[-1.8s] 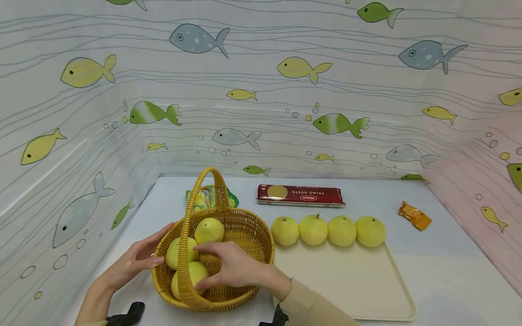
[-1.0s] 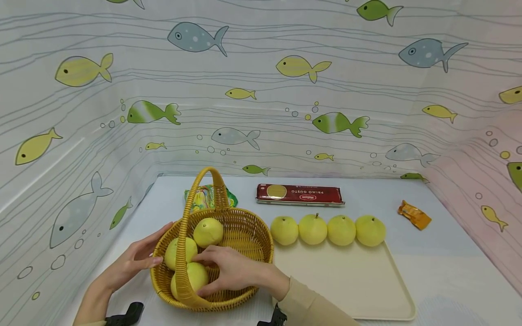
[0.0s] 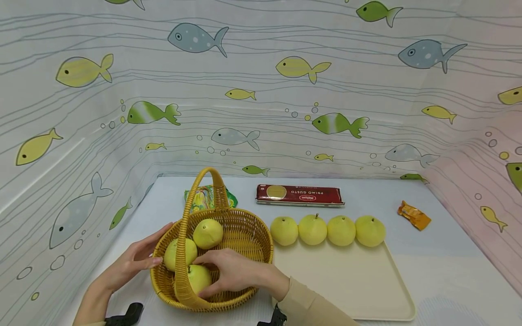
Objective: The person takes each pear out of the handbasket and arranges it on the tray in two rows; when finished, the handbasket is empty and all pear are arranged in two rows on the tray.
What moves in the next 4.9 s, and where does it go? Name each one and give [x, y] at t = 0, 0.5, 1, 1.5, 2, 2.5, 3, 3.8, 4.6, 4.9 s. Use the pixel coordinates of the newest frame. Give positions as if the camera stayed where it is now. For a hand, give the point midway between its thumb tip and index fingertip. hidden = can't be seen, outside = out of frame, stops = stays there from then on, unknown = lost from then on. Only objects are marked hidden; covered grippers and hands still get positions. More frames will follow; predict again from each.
yellow pear: [193, 283] [195, 284] [195, 284] [196, 283] [196, 283] [197, 282] [197, 278] [204, 264] [214, 250] [215, 248]
right hand: [190, 282] [190, 283] [190, 284] [190, 285] [191, 284] [190, 283] [189, 279] [199, 265] [208, 250] [210, 248]

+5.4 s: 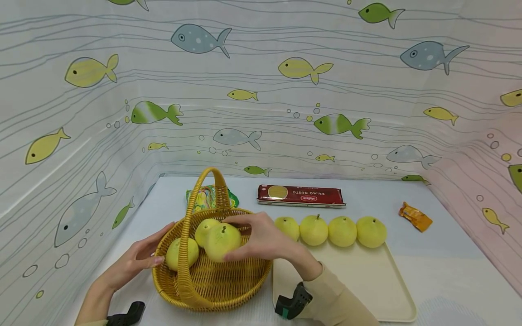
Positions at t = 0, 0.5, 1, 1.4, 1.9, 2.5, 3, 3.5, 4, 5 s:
yellow pear: [223, 243] [231, 234] [237, 229] [244, 224] [252, 217] [271, 220] [287, 226] [300, 231] [301, 233] [294, 247]
right hand: [217, 243] [225, 234] [231, 227] [239, 222] [248, 213] [267, 217] [284, 223] [297, 230] [298, 231] [291, 245]

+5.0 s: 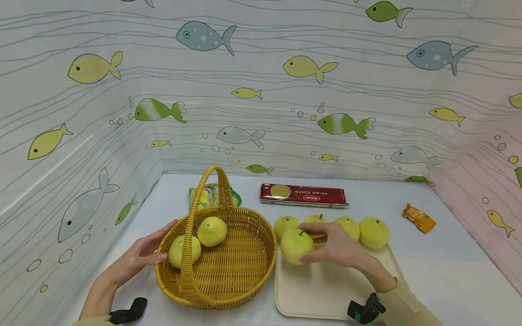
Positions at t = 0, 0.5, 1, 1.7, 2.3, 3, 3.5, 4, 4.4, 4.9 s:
yellow pear: [297, 246] [296, 257] [297, 264] [296, 263] [294, 261] [293, 257] stops
right hand: [294, 245] [291, 254] [291, 261] [292, 261] [296, 259] [295, 256] [295, 256] [296, 254] [296, 254] [299, 246]

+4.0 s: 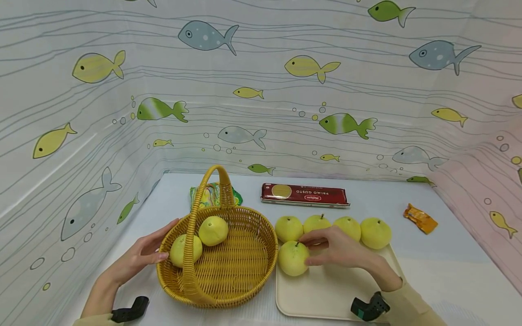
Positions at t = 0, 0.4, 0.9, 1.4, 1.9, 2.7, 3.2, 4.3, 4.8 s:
right hand: [297, 254] [297, 253] [300, 246] [283, 228] [241, 220] [205, 218] [205, 220] [205, 232] [205, 233]

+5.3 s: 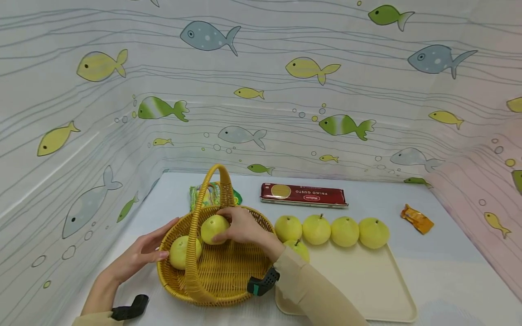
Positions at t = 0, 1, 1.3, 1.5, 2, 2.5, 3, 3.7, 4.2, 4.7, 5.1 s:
yellow pear: [215, 230] [225, 230] [231, 232] [236, 233] [245, 235] [261, 230] [298, 220] [331, 228] [336, 236] [333, 246] [329, 256]
right hand: [207, 228] [218, 227] [225, 229] [231, 229] [240, 232] [257, 227] [296, 216] [329, 225] [335, 232] [332, 243] [326, 253]

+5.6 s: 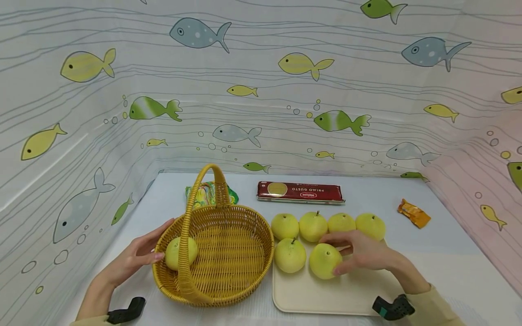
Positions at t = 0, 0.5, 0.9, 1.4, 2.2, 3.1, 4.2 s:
right hand: [321, 258] [320, 258] [322, 254] [320, 254] [320, 253] [322, 249] [324, 234]

